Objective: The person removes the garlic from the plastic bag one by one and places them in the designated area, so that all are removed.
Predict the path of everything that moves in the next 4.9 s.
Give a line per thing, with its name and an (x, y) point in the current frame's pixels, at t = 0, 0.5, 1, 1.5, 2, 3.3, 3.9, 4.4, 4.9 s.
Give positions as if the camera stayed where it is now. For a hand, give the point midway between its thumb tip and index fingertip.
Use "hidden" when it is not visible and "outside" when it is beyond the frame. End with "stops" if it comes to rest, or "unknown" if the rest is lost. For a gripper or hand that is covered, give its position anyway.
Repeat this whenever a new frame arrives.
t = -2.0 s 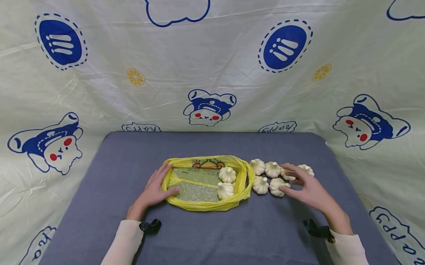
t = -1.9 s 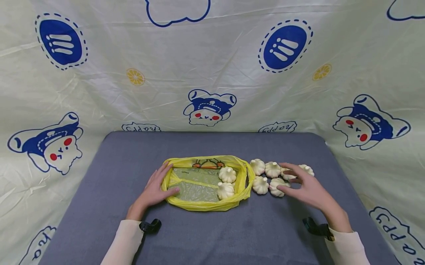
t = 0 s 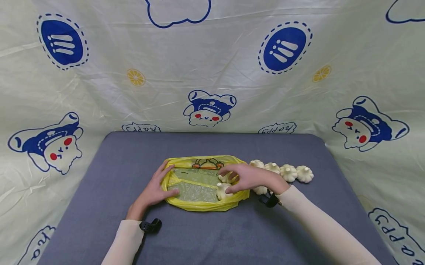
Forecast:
white garlic bulb: (224, 191) (221, 193) (218, 195) (216, 195) (216, 193) (231, 179) (253, 179) (272, 180) (289, 183)
right hand: (229, 182) (225, 188) (219, 188) (220, 192) (220, 190) (242, 176) (263, 175) (283, 177) (300, 181)

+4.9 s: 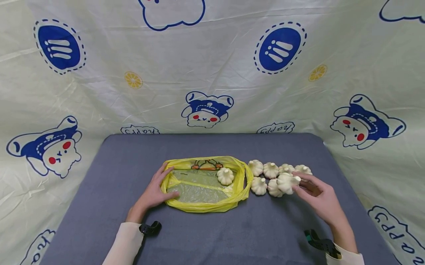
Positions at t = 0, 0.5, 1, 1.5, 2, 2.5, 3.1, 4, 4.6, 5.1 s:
white garlic bulb: (288, 183) (297, 184) (297, 187) (296, 189) stops
right hand: (298, 180) (306, 182) (309, 185) (307, 185) (304, 184) (304, 183) (307, 178) (266, 173) (248, 171) (236, 172)

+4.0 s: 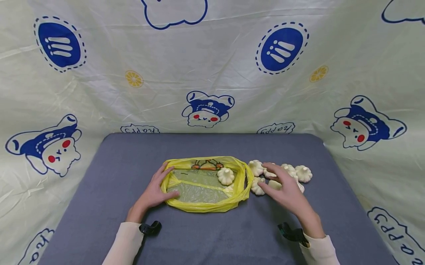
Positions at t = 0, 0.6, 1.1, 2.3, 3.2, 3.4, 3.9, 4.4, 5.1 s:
white garlic bulb: (226, 177) (226, 177) (226, 177) (208, 170) (207, 178) (207, 178) (207, 179) (209, 179) (211, 174)
right hand: (267, 173) (249, 171) (237, 172) (214, 174) (211, 174) (211, 177) (213, 176) (216, 177) (217, 172)

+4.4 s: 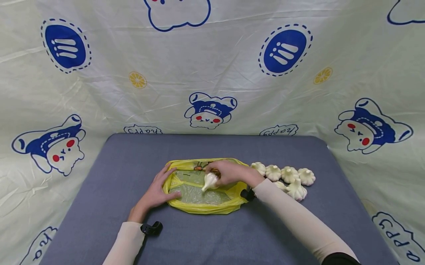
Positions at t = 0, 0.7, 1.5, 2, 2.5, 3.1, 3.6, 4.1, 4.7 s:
white garlic bulb: (211, 180) (212, 175) (232, 170) (261, 170) (289, 172) (317, 180) (323, 187) (320, 193) (316, 193)
right hand: (218, 178) (219, 174) (241, 170) (269, 169) (297, 172) (324, 179) (330, 185) (328, 191) (324, 192)

